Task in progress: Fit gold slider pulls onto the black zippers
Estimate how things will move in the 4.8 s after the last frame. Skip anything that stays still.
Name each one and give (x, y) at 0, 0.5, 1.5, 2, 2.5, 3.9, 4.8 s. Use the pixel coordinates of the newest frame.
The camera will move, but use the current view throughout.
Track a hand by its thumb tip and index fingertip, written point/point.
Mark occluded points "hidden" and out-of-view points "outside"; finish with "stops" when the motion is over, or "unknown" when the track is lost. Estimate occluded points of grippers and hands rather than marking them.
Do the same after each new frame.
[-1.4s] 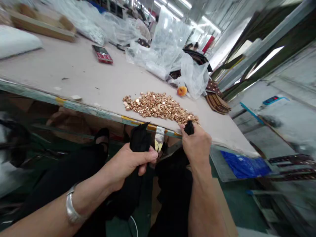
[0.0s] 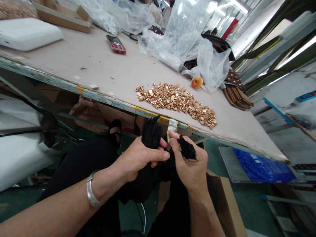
bundle of black zippers: (148, 155) (156, 153) (147, 160) (148, 161) (148, 158) (153, 147) (151, 146)
bundle of black zippers with gold sliders: (184, 157) (183, 165) (187, 169) (188, 174) (181, 176) (182, 166) (181, 167)
left hand: (172, 156)/(166, 148) (176, 167)/(173, 148) (173, 149)/(167, 151) (173, 149)/(164, 153) (172, 145)/(164, 150) (174, 140)/(166, 140) (173, 140)/(166, 142)
right hand: (172, 142)/(170, 133) (162, 153)/(163, 151) (176, 148)/(174, 149) (173, 158)/(169, 156) (177, 147)/(171, 153) (174, 140)/(173, 148) (174, 142)/(175, 148)

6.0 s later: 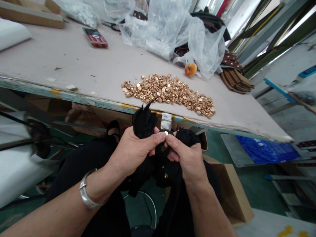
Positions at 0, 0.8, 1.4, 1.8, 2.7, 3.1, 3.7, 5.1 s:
bundle of black zippers: (142, 145) (142, 154) (141, 153) (140, 154) (138, 155) (136, 157) (133, 148) (142, 142)
bundle of black zippers with gold sliders: (178, 163) (194, 120) (200, 143) (193, 138) (193, 139) (192, 140) (177, 156) (184, 154)
gold zipper slider: hidden hidden hidden hidden hidden (191, 107) (162, 132) (159, 141)
left hand: (168, 135)/(160, 138) (169, 129)/(161, 135) (168, 143)/(158, 143) (166, 141)/(159, 143) (165, 143)/(159, 146) (163, 141)/(157, 145) (160, 136)/(163, 131) (159, 145)/(158, 139)
right hand: (168, 135)/(170, 143) (189, 83)/(190, 94) (200, 111)/(200, 114) (196, 110)/(197, 115) (193, 111)/(193, 111) (190, 108)/(191, 109) (165, 133)/(164, 128) (170, 126)/(170, 125)

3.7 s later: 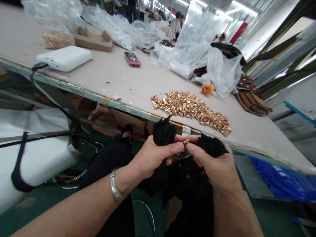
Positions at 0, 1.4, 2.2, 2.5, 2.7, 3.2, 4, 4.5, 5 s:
bundle of black zippers: (160, 151) (166, 148) (163, 167) (163, 165) (163, 165) (161, 161) (167, 166) (167, 170) (165, 166)
bundle of black zippers with gold sliders: (198, 165) (205, 164) (203, 181) (204, 172) (200, 170) (199, 171) (200, 176) (201, 180) (203, 182)
gold zipper slider: (186, 142) (180, 149) (183, 152) (184, 153) (183, 151) (183, 151) (185, 146) stops
left hand: (186, 145)/(186, 141) (181, 153)/(180, 148) (190, 168)/(181, 162) (189, 161)/(180, 155) (187, 165)/(179, 155) (185, 165)/(177, 155) (193, 181)/(187, 166) (196, 171)/(183, 163) (192, 159)/(181, 154)
right hand: (188, 143)/(187, 138) (193, 137)/(193, 137) (187, 168)/(182, 164) (186, 160)/(189, 154) (182, 155)/(186, 150) (185, 156)/(187, 151) (178, 171)/(179, 161) (182, 164)/(183, 163) (188, 156)/(188, 153)

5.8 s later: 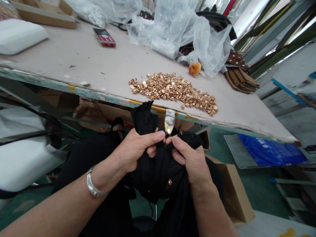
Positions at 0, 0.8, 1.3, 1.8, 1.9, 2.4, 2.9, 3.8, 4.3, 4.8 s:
bundle of black zippers: (145, 148) (146, 145) (147, 142) (147, 145) (147, 143) (147, 145) (152, 150) (145, 152) (148, 155) (146, 153)
bundle of black zippers with gold sliders: (180, 168) (179, 162) (180, 159) (181, 160) (181, 159) (185, 139) (195, 129) (191, 135) (185, 152) (182, 145)
left hand: (168, 135)/(161, 142) (169, 137)/(158, 137) (172, 132)/(163, 135) (170, 133)/(160, 140) (171, 131)/(161, 138) (172, 124)/(162, 133) (178, 142)/(170, 140) (169, 132)/(163, 142) (170, 136)/(166, 137) (157, 116)/(164, 133)
right hand: (172, 136)/(169, 142) (171, 136)/(175, 142) (169, 132)/(172, 140) (169, 133)/(170, 140) (170, 130)/(172, 139) (173, 109)/(175, 116) (190, 99)/(192, 105) (180, 116)/(179, 115) (168, 139)/(168, 137) (169, 128)/(171, 125)

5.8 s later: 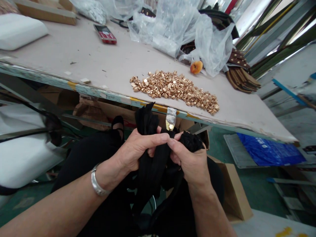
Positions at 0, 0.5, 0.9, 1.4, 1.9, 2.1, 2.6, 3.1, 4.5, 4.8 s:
bundle of black zippers: (147, 151) (148, 148) (147, 146) (149, 143) (151, 141) (150, 140) (151, 141) (150, 141) (149, 138) (149, 138)
bundle of black zippers with gold sliders: (184, 160) (189, 161) (182, 166) (180, 162) (181, 160) (180, 158) (182, 157) (184, 149) (182, 155) (184, 151)
left hand: (172, 136)/(162, 139) (172, 134)/(160, 142) (170, 131)/(165, 140) (173, 134)/(164, 137) (174, 133)/(170, 137) (173, 130)/(169, 133) (174, 128)/(162, 133) stops
right hand: (169, 139)/(172, 142) (170, 142)/(168, 142) (175, 136)/(170, 142) (174, 134)/(176, 140) (173, 131)/(174, 138) (173, 130)/(171, 137) (172, 129)/(172, 137) (173, 121)/(175, 131) (171, 129)/(176, 135) (173, 123)/(174, 130)

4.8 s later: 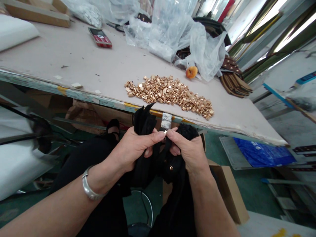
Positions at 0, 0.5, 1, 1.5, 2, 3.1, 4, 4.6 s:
bundle of black zippers: (143, 146) (142, 151) (142, 149) (139, 154) (142, 158) (143, 157) (143, 163) (142, 161)
bundle of black zippers with gold sliders: (179, 159) (189, 123) (193, 142) (185, 137) (186, 162) (176, 158) (180, 157) (179, 154)
left hand: (167, 133)/(157, 140) (170, 129)/(160, 136) (170, 136)/(159, 143) (164, 129)/(154, 143) (168, 139)/(157, 145) (166, 135)/(160, 141) (166, 134)/(162, 148) (164, 133)/(161, 147)
right hand: (168, 130)/(169, 137) (182, 93)/(184, 104) (186, 114)/(187, 117) (182, 106)/(185, 111) (176, 134)/(174, 134) (165, 141)/(162, 135) stops

